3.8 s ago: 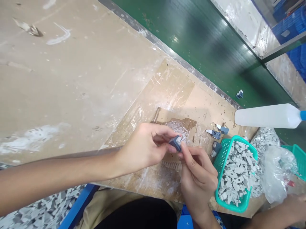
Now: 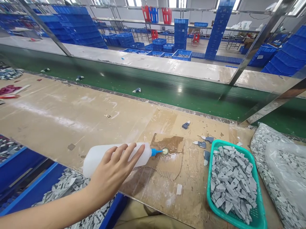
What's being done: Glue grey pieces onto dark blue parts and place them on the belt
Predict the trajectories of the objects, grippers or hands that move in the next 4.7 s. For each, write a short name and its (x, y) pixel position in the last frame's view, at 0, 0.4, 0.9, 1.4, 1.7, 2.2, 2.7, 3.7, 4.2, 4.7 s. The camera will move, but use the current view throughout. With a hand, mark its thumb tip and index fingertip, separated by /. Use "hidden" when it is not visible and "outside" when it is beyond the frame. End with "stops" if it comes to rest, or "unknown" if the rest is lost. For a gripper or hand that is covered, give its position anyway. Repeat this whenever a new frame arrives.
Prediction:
white glue bottle with blue nozzle: (120, 158) (119, 157) (144, 134) (229, 117) (231, 123) (234, 125) stops
dark blue part: (186, 125) (186, 125) (186, 125) (186, 125) (186, 125) (185, 125) (183, 123) (144, 124) (144, 126) (150, 138)
small grey piece: hidden hidden hidden hidden hidden hidden (220, 169) (156, 149) (154, 149) (159, 146)
left hand: (124, 162)/(144, 148) (125, 160)/(143, 147) (145, 145)/(141, 129) (230, 127)/(227, 110) (229, 133)/(227, 114) (184, 124)/(191, 127) (183, 123)/(187, 122) (146, 122)/(150, 125) (148, 125)/(151, 127) (155, 144)/(157, 139)

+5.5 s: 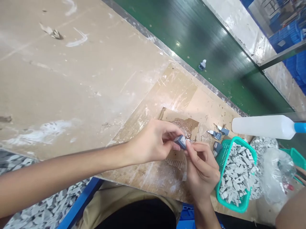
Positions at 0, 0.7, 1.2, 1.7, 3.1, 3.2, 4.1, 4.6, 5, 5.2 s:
dark blue part: (180, 142) (172, 51) (170, 31) (168, 8) stops
small grey piece: (183, 140) (174, 44) (174, 29) (174, 13) stops
dark blue part: (203, 65) (203, 65) (203, 65) (204, 34) (173, 107) (174, 109) (184, 141) (184, 144) (184, 144) (183, 141)
small grey piece: hidden hidden hidden outside (170, 137) (170, 137) (189, 141) (191, 142) (191, 142) (188, 138)
left hand: (177, 146)/(186, 146) (173, 57)/(168, 55) (196, 30)/(184, 27) (196, 53)/(195, 42) (179, 112)/(181, 107) (179, 113)/(181, 106) (184, 145)/(187, 142) (177, 140)/(188, 141) (182, 148)/(188, 145) (183, 144)/(185, 142)
right hand: (191, 153)/(186, 145) (248, 158)/(242, 152) (234, 148)/(230, 151) (246, 189)/(238, 178) (179, 145)/(176, 137) (179, 145)/(176, 137) (193, 152)/(195, 144) (195, 154)/(195, 143) (198, 156)/(195, 144) (194, 154)/(190, 142)

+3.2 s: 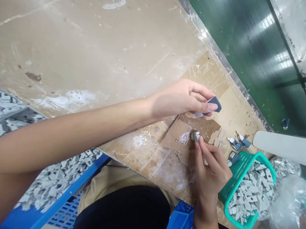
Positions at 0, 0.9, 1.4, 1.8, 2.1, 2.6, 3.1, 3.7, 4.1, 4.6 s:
dark blue part: (213, 105) (209, 144) (209, 147) (208, 147) (208, 144) (234, 148) hidden outside hidden hidden
small grey piece: (197, 136) (223, 147) (232, 151) (231, 150) (230, 145) hidden hidden hidden hidden hidden
dark blue part: (285, 123) (285, 123) (285, 123) (285, 123) (285, 123) (285, 123) (285, 123) (285, 123) outside outside
small grey piece: hidden hidden hidden hidden hidden hidden hidden hidden (268, 169) (283, 217)
left hand: (216, 111)/(218, 104) (209, 149)/(215, 147) (203, 141)/(217, 146) (208, 151)/(217, 150) (210, 148)/(215, 146) (225, 149)/(225, 131) (226, 126)/(235, 121) (247, 31)/(239, 33) (254, 75)/(263, 67) (262, 74)/(264, 85)
right hand: (198, 146)/(200, 137) (217, 158)/(229, 152) (219, 162)/(230, 152) (222, 164)/(231, 152) (218, 162)/(227, 149) (253, 173)/(251, 154) (281, 206)/(269, 191) (247, 162)/(242, 163) (270, 173)/(264, 168) outside/(273, 219)

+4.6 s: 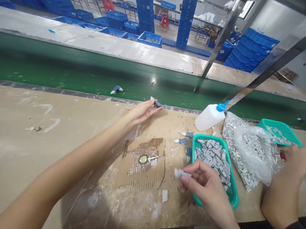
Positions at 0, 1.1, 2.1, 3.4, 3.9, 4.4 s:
dark blue part: (157, 104) (111, 143) (132, 155) (143, 157) (138, 148) (141, 128)
small grey piece: (181, 174) (163, 156) (174, 156) (158, 151) (141, 141) (137, 124)
left hand: (153, 101)/(158, 104) (125, 140)/(129, 134) (135, 160)/(135, 151) (136, 163)/(137, 156) (113, 155)/(130, 139) (138, 127)/(142, 117)
right hand: (182, 179)/(186, 179) (147, 167)/(136, 161) (151, 163)/(143, 158) (137, 167)/(122, 157) unknown

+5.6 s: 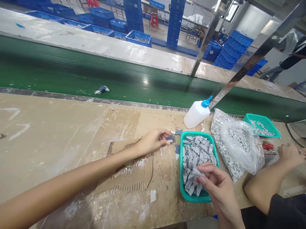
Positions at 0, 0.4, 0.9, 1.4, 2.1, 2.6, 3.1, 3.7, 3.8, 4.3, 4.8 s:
dark blue part: (170, 139) (129, 143) (114, 134) (118, 133) (130, 148) (135, 169) (137, 169) (138, 173) (137, 173) (133, 167) (121, 154)
small grey piece: (197, 175) (161, 169) (152, 156) (152, 157) (159, 155) (156, 164) (156, 166) (150, 170) (149, 170) (141, 164) (120, 151)
left hand: (171, 141)/(172, 137) (125, 144)/(133, 139) (97, 142)/(101, 140) (97, 144)/(103, 142) (110, 159)/(111, 152) (117, 175)/(118, 171) (116, 174)/(119, 171) (113, 174)/(116, 170) (113, 174)/(115, 171) (103, 171)/(110, 164) (57, 175)/(86, 147)
right hand: (198, 176)/(196, 169) (148, 176)/(142, 169) (130, 168)/(120, 162) (130, 170)/(115, 166) (131, 164)/(123, 158) (129, 170)/(116, 165) (132, 172)/(117, 167) (130, 173)/(111, 167) (128, 173)/(108, 166) (107, 182)/(85, 172) (120, 179)/(107, 166)

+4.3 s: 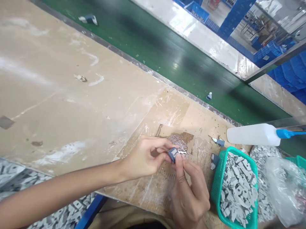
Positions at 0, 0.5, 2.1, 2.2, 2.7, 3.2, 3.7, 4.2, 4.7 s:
dark blue part: (172, 154) (163, 135) (146, 56) (146, 56) (146, 56) (146, 56) hidden hidden hidden
small grey piece: (175, 152) (160, 131) (150, 58) (150, 58) (150, 58) (150, 58) hidden hidden hidden
dark blue part: (209, 96) (209, 96) hidden (196, 81) (184, 136) (165, 123) (173, 121) (174, 123) (179, 154)
small grey piece: hidden hidden (258, 173) (261, 178) (247, 216) (181, 150) (173, 151) (172, 151) (184, 159)
left hand: (170, 155)/(178, 153) (168, 157)/(176, 132) unknown
right hand: (175, 170)/(177, 160) (200, 181)/(212, 172) (262, 176)/(252, 169) (271, 180)/(257, 173) (255, 224)/(239, 202) (183, 156)/(183, 146) (177, 159)/(173, 151) (177, 159)/(172, 152) (188, 163)/(185, 159)

